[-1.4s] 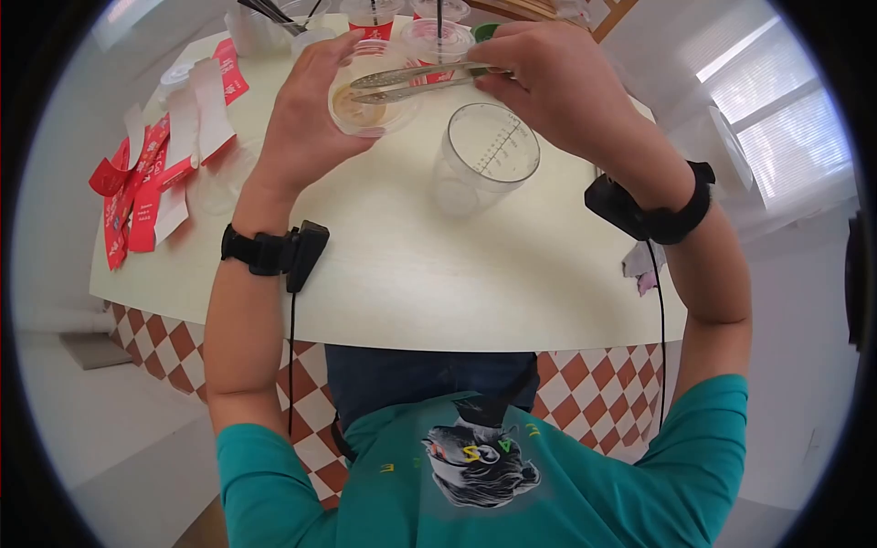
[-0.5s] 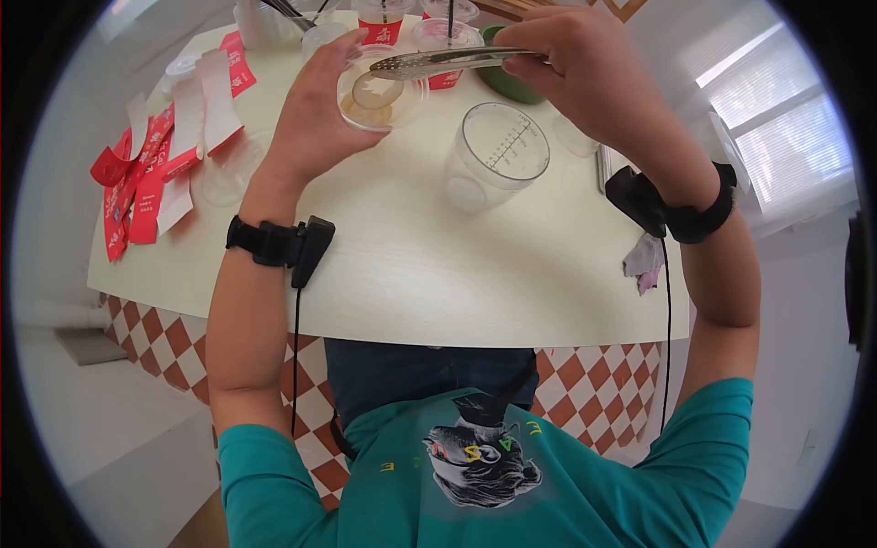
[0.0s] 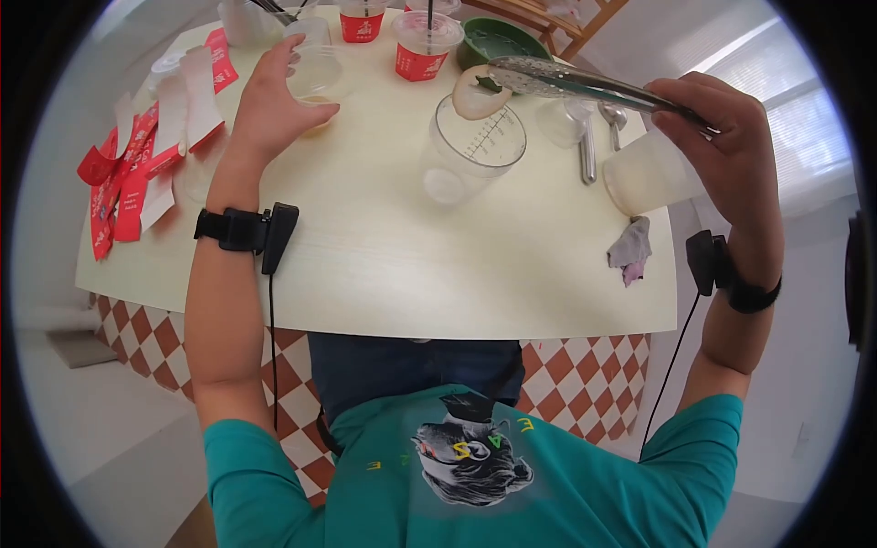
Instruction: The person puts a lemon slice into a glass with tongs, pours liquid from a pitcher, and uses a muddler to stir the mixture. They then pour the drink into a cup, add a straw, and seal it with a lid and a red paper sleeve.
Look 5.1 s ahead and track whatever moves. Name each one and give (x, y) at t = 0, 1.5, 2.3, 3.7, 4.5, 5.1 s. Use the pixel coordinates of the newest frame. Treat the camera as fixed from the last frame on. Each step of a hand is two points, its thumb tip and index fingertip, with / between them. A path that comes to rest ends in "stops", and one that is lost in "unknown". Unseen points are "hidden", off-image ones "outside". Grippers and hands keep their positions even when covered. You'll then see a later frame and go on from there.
metal tongs: (603, 89) (535, 69) stops
lemon slice: (481, 93) (455, 180) hidden hidden hidden hidden
clear plastic cup with lemon slices: (315, 88) (296, 84) stops
clear graduated shaker cup: (470, 149) (470, 149) (480, 148) (554, 193) (548, 203) (548, 202)
plastic pitcher with white lid: (671, 167) (671, 167) (672, 165) (658, 176) (640, 188) (655, 178)
left hand: (329, 101)/(303, 35) (418, 135)/(397, 45) (486, 192)/(486, 103) (564, 230)/(561, 154) (565, 240)/(564, 160) (567, 237)/(566, 161)
right hand: (658, 111)/(647, 87) (584, 79)/(593, 68) (743, 172)/(723, 162) (711, 190)/(701, 158) (687, 200)/(688, 152) unknown

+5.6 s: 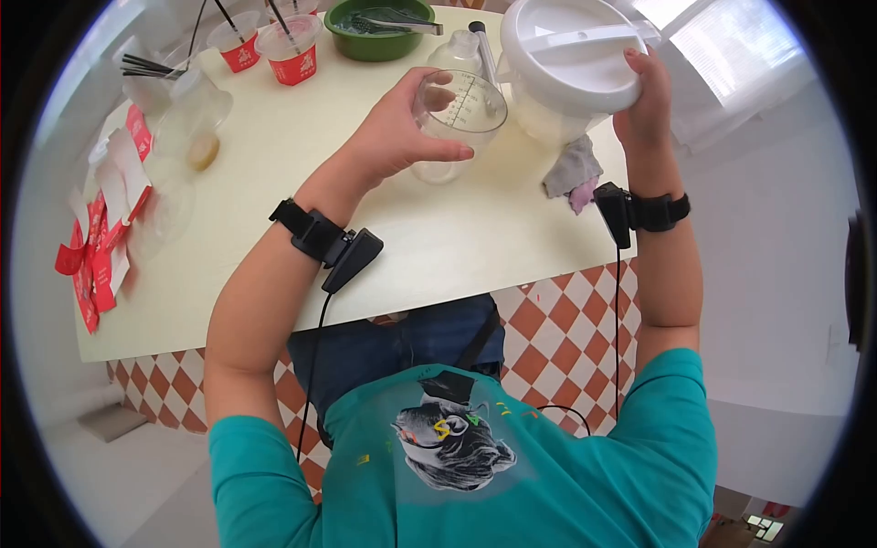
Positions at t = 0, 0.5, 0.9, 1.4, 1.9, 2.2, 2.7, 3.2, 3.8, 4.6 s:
metal tongs: (400, 25) (400, 25) (400, 25) (400, 25) (381, 21) (407, 5) (409, 8) outside outside outside
clear graduated shaker cup: (456, 121) (377, 114) (326, 114) (319, 113) stops
plastic pitcher with white lid: (566, 71) (588, 71) (579, 66) (507, 29) stops
left hand: (467, 156)/(449, 78) (394, 141)/(370, 69) (339, 142)/(317, 72) (333, 140)/(304, 71) stops
right hand: (629, 52)/(608, 31) (661, 49)/(637, 33) (662, 45)/(638, 35) (495, 17)/(503, 3) (398, 28)/(414, 18) outside outside outside outside outside

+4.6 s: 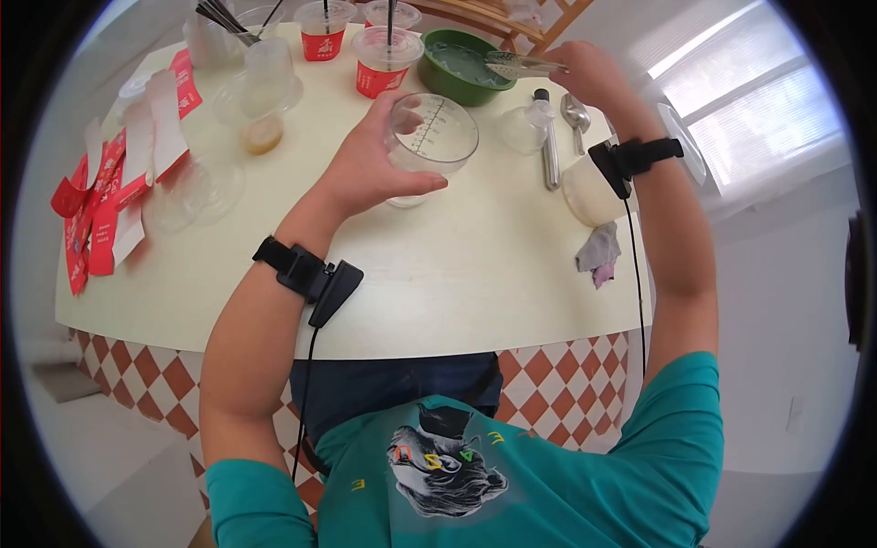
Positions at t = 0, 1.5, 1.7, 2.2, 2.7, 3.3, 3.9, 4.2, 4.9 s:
metal tongs: (528, 66) (518, 62) (520, 56) (499, 87) (478, 70) (493, 80) stops
clear domed shaker lid: (523, 127) (523, 127) (523, 127) (523, 127) (523, 127) (523, 127) (523, 127) (523, 127) (520, 150)
right hand: (554, 74)/(544, 57) (537, 67)/(532, 62) (543, 66)/(533, 56) (534, 104)/(512, 78) (490, 79)/(505, 74) (557, 114)/(560, 121) (544, 162)/(550, 158) (535, 143)/(551, 130) (524, 140)/(544, 132)

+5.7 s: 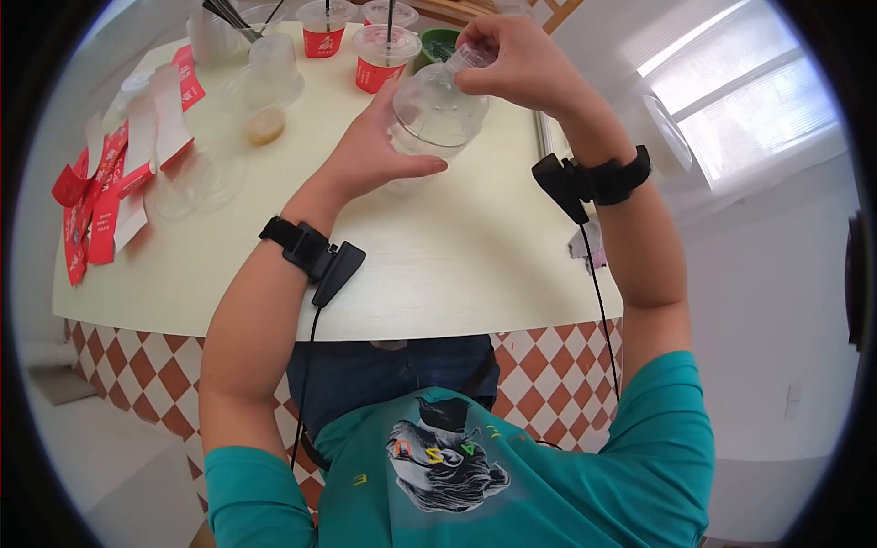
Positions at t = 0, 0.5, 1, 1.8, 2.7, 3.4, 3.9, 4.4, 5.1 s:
clear graduated shaker cup: (429, 134) (424, 139) (427, 134) (489, 122) (438, 151) (434, 155) (432, 158) (424, 155) (430, 144)
clear domed shaker lid: (445, 96) (438, 106) (470, 93) (567, 76) (480, 101) (474, 107) (471, 111) (470, 110) (518, 130)
left hand: (442, 165)/(422, 82) (436, 167)/(423, 90) (439, 170)/(423, 93) (379, 85)/(392, 86) (430, 183)/(425, 97) (435, 179)/(432, 113) (434, 185)/(428, 106) (434, 186)/(428, 103) (429, 185)/(423, 108)
right hand: (464, 75)/(465, 55) (450, 98)/(443, 63) (433, 139)/(452, 52) (516, 109)/(564, 33) (438, 158)/(475, 54) (437, 162)/(474, 54) (436, 163)/(475, 54) (438, 162)/(472, 56) (500, 152)/(537, 95)

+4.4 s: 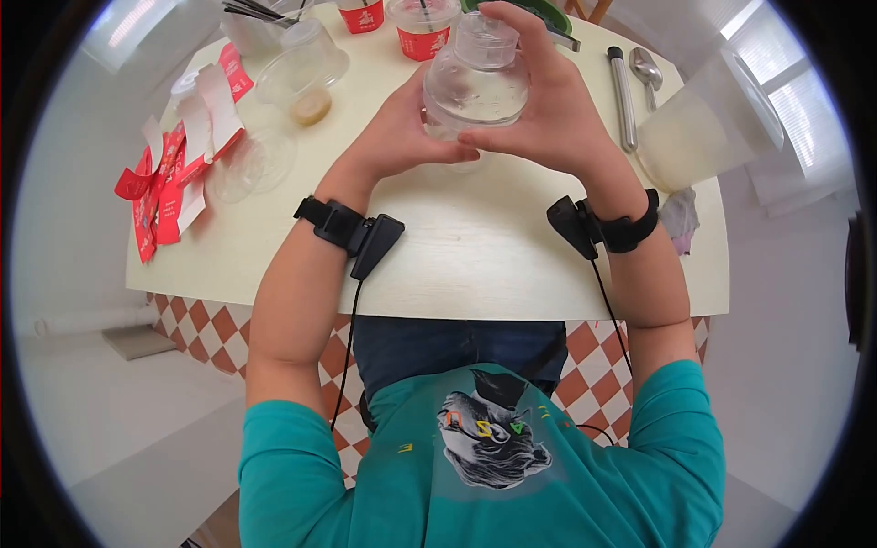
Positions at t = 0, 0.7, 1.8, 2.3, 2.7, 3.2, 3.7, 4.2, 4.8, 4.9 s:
clear graduated shaker cup: (463, 123) (470, 111) (472, 105) (483, 105) (483, 100) stops
clear domed shaker lid: (478, 68) (581, 88) (578, 101) stops
clear plastic serving cup: hidden hidden (295, 9) (295, 9) (295, 9) (308, 11) outside (422, 76) (446, 94) (439, 94)
left hand: (474, 156)/(464, 65) (471, 156)/(461, 72) (432, 134)/(415, 43) (319, 77)/(285, 40) (299, 62)/(270, 28) (324, 29)/(305, 6) outside (398, 84)/(408, 35) (426, 129)/(447, 57) (424, 131)/(439, 57)
right hand: (462, 132)/(481, 7) (561, 115)/(597, 48) (463, 138)/(482, 28) (480, 133)/(506, 38) (484, 134)/(502, 53) (484, 128)/(501, 61) (485, 131)/(500, 52) stops

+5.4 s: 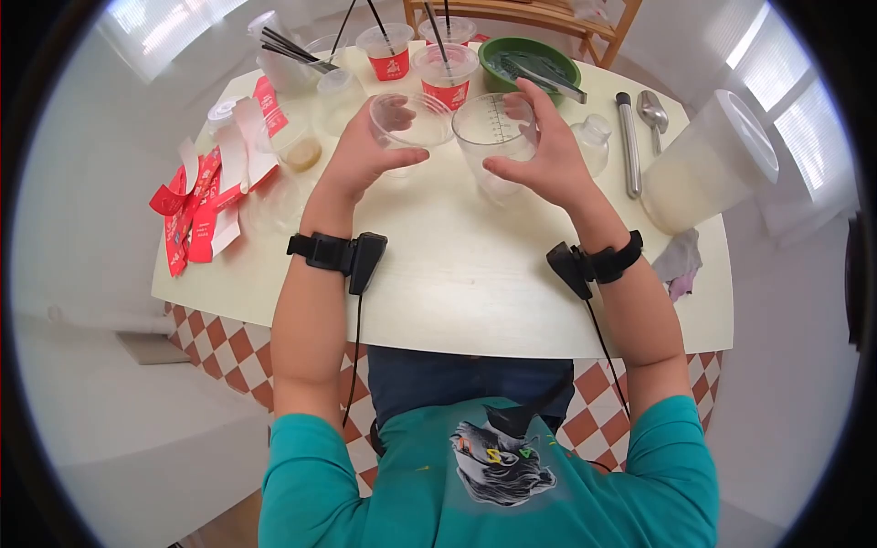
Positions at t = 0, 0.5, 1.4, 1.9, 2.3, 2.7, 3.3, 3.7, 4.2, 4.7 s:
clear graduated shaker cup: (496, 142) (524, 112) (480, 113) (467, 81) (455, 83) (451, 79) (442, 55) (483, 70) (527, 112) (532, 116)
clear plastic serving cup: (408, 133) (432, 147) (434, 149) (433, 152) (430, 174) (432, 166) (434, 152) (437, 153) stops
left hand: (424, 156)/(408, 102) (443, 172)/(433, 119) (449, 184)/(441, 123) (449, 185)/(441, 127) (449, 185)/(446, 130) (448, 184)/(444, 132) (448, 185)/(444, 133) (450, 185)/(442, 126) stops
right hand: (485, 165)/(519, 84) (505, 145)/(545, 70) (488, 130)/(441, 72) (459, 123)/(400, 124) (441, 134)/(394, 133) (438, 128)/(385, 122) (427, 122)/(383, 116) (483, 95)/(424, 54) (512, 124)/(567, 86) (566, 115)/(613, 86)

